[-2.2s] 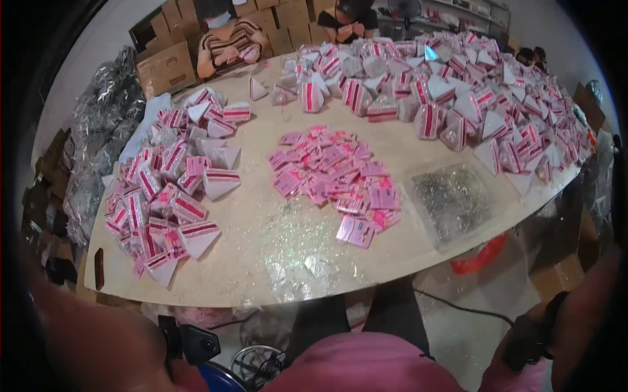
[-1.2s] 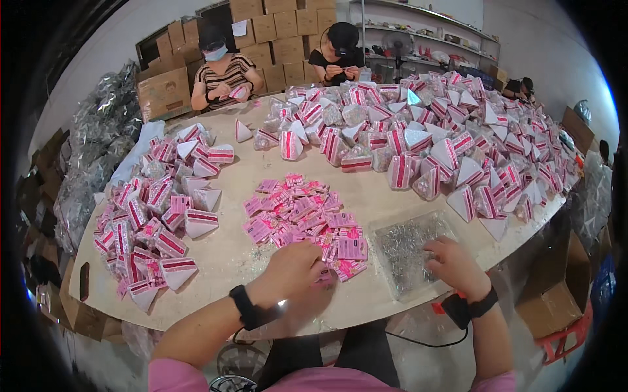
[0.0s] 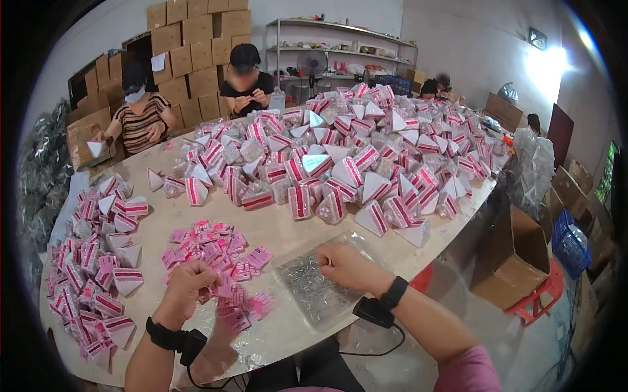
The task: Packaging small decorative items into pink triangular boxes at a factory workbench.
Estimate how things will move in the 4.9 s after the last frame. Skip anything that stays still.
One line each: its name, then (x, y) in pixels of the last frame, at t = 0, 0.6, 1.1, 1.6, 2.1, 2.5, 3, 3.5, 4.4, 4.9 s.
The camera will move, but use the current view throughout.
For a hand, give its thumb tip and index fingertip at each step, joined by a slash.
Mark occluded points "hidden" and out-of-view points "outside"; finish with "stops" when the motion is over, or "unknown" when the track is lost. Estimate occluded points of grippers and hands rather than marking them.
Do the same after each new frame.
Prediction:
pink paper tag: (222, 287) (224, 323) (223, 313) (225, 312) (223, 314) (227, 312) (232, 311) (217, 301) (248, 352) (260, 357)
small metal tag pin: hidden hidden hidden hidden hidden (277, 276) (240, 287) (240, 284) hidden hidden
left hand: (214, 274)/(210, 279) (214, 290)/(212, 294) (230, 278)/(237, 284) (230, 280)/(237, 286) (228, 283)/(235, 288) (234, 288)/(238, 290) (235, 287)/(243, 286) (217, 289)/(229, 283) (234, 318)/(235, 296) (241, 351)/(232, 314)
right hand: (323, 269)/(327, 264) (325, 266)/(327, 267) (317, 264)/(315, 258) (326, 263)/(319, 251) (330, 262)/(323, 251) (289, 278)/(290, 275) (246, 292)/(249, 286) (245, 281)/(243, 277) (233, 312)/(234, 314) (240, 318)/(242, 324)

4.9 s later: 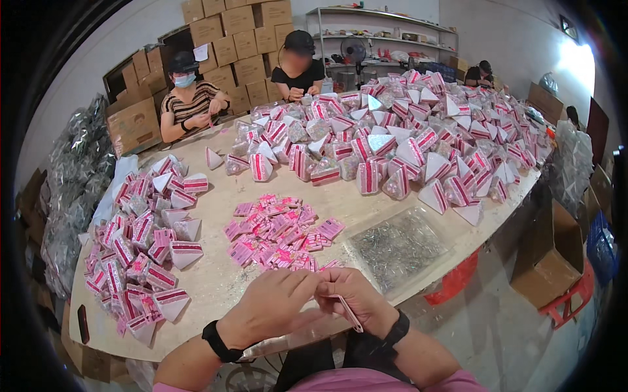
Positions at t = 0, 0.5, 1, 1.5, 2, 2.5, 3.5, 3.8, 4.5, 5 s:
pink paper tag: (350, 314) (329, 328) (336, 336) (341, 342) (344, 340) (347, 338) (278, 294) stops
triangular cake-slice toy with sprinkles: hidden hidden hidden hidden hidden (323, 171) (258, 269) (259, 272) (260, 276) (257, 280)
left hand: (317, 316)/(316, 277) (298, 300)/(293, 299) (296, 289)/(291, 299) (328, 184)/(319, 185) (383, 164)/(360, 167) (303, 165)/(310, 170) (251, 291)/(249, 271) (255, 293)/(248, 273) (264, 297)/(246, 273) (274, 301)/(237, 280)
right hand: (319, 283)/(320, 289) (309, 287)/(303, 285) (302, 300)/(304, 291) (308, 308)/(305, 311) (317, 317)/(312, 319) (320, 313)/(311, 313) (284, 298)/(282, 285) (282, 296)/(278, 286) (288, 292)/(283, 285) (289, 291)/(287, 288)

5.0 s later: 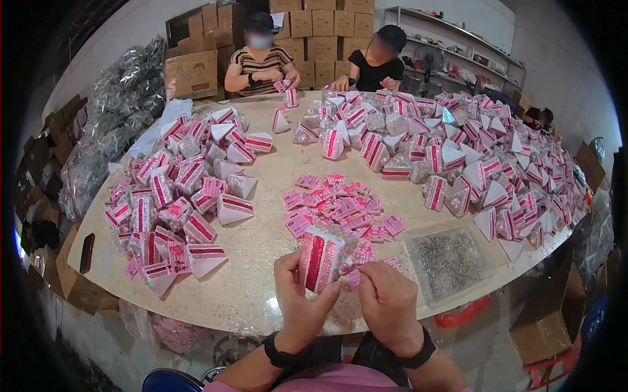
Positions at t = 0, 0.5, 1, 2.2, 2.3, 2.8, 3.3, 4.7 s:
pink paper tag: (353, 279) (353, 281) (354, 280) (359, 282) (360, 282) (373, 313) (386, 343) (377, 343)
triangular cake-slice toy with sprinkles: (326, 259) (331, 258) (331, 259) (340, 265) (342, 265) (332, 262) (328, 261) (334, 264)
small metal tag pin: (355, 268) (355, 268) (354, 268) (363, 271) (364, 271) (363, 279) hidden (357, 314)
left hand: (339, 285)/(304, 253) (341, 281)/(315, 253) (341, 280)/(312, 254) (346, 280)/(319, 252) (347, 280)/(320, 251) (325, 279)/(315, 262) (354, 322)/(356, 301) (323, 281)/(337, 244)
right hand: (365, 278)/(365, 274) (362, 280)/(361, 273) (364, 280)/(361, 270) (370, 278)/(370, 272) (371, 277)/(370, 272) (369, 279)/(365, 279) (356, 311)/(356, 315) (362, 312)/(358, 311)

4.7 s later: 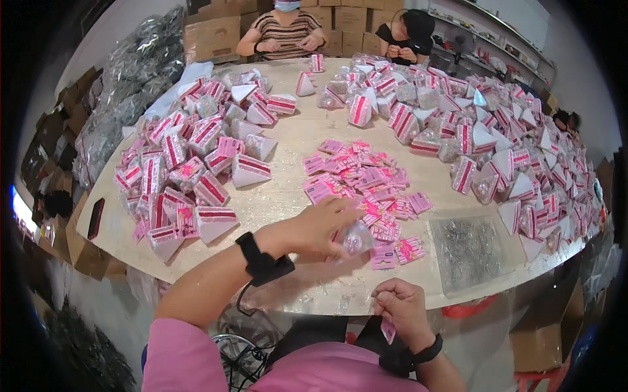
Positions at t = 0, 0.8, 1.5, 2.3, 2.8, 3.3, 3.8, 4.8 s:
triangular cake-slice toy with sprinkles: (354, 238) (351, 255) (353, 247) (356, 248) (356, 249) (357, 250) (354, 250) (357, 257)
small metal tag pin: (372, 296) (374, 291) (372, 265) (374, 267) (377, 268) stops
left hand: (341, 256)/(360, 217) (337, 256)/(347, 237) (348, 262)/(336, 232) (359, 269)/(333, 232) (359, 270)/(334, 233) (365, 272)/(332, 235) (362, 273)/(327, 238) (362, 273)/(334, 248)
right hand: (378, 294)/(373, 293) (380, 294)/(374, 290) (378, 279)/(375, 267) (383, 276)/(380, 268) (385, 276)/(381, 269) (388, 274)/(384, 267) (386, 277)/(383, 271) (386, 282)/(384, 273)

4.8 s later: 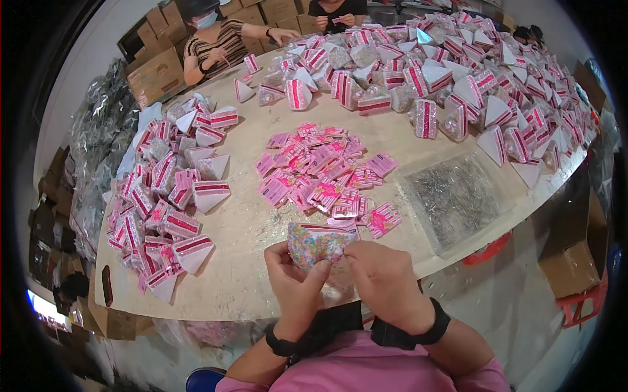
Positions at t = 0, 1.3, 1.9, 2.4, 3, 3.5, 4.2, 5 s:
pink paper tag: hidden hidden (396, 304) (395, 307) (377, 297) (343, 254) hidden hidden
triangular cake-slice toy with sprinkles: (320, 246) (319, 251) (318, 254) (317, 257) (312, 249) (282, 230) hidden hidden
left hand: (328, 262)/(295, 243) (337, 264)/(299, 246) (335, 268)/(295, 247) (336, 270)/(297, 248) (327, 260)/(291, 243) (286, 234)/(272, 230) unknown
right hand: (354, 265)/(349, 256) (357, 256)/(358, 253) (355, 256)/(354, 254) (353, 258)/(352, 258) (353, 258)/(352, 250) (370, 248)/(367, 241) (369, 262)/(366, 261) (369, 266)/(365, 267)

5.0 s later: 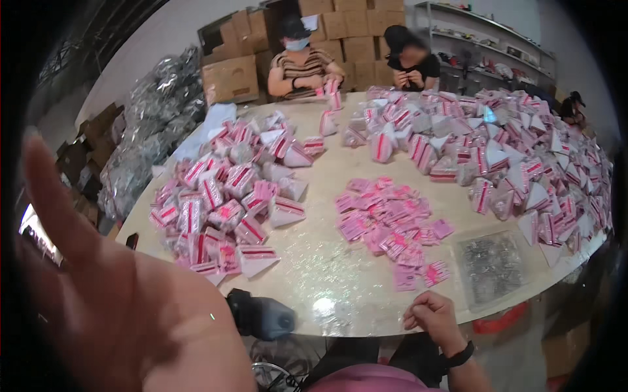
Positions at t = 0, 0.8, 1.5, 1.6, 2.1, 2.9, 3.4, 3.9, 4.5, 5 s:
second small metal tag pin: hidden hidden hidden hidden hidden hidden hidden hidden (503, 256) (506, 268)
left hand: (208, 320)/(94, 202) (348, 223)/(351, 197) (366, 258)/(376, 232) (371, 263)/(381, 234) (385, 280)/(391, 258) (393, 292)/(396, 271) (404, 306)/(403, 278) (411, 317)/(413, 288) (410, 298)/(411, 274) (439, 228)/(437, 219)
right hand: (415, 308)/(412, 308) (473, 274)/(472, 269) (488, 264)/(486, 260) (488, 262)/(488, 260) (498, 250)/(494, 248) (499, 261)/(496, 260) (500, 264)/(501, 260) (502, 259)/(500, 255) (506, 259)/(506, 257) (509, 268)/(508, 267)

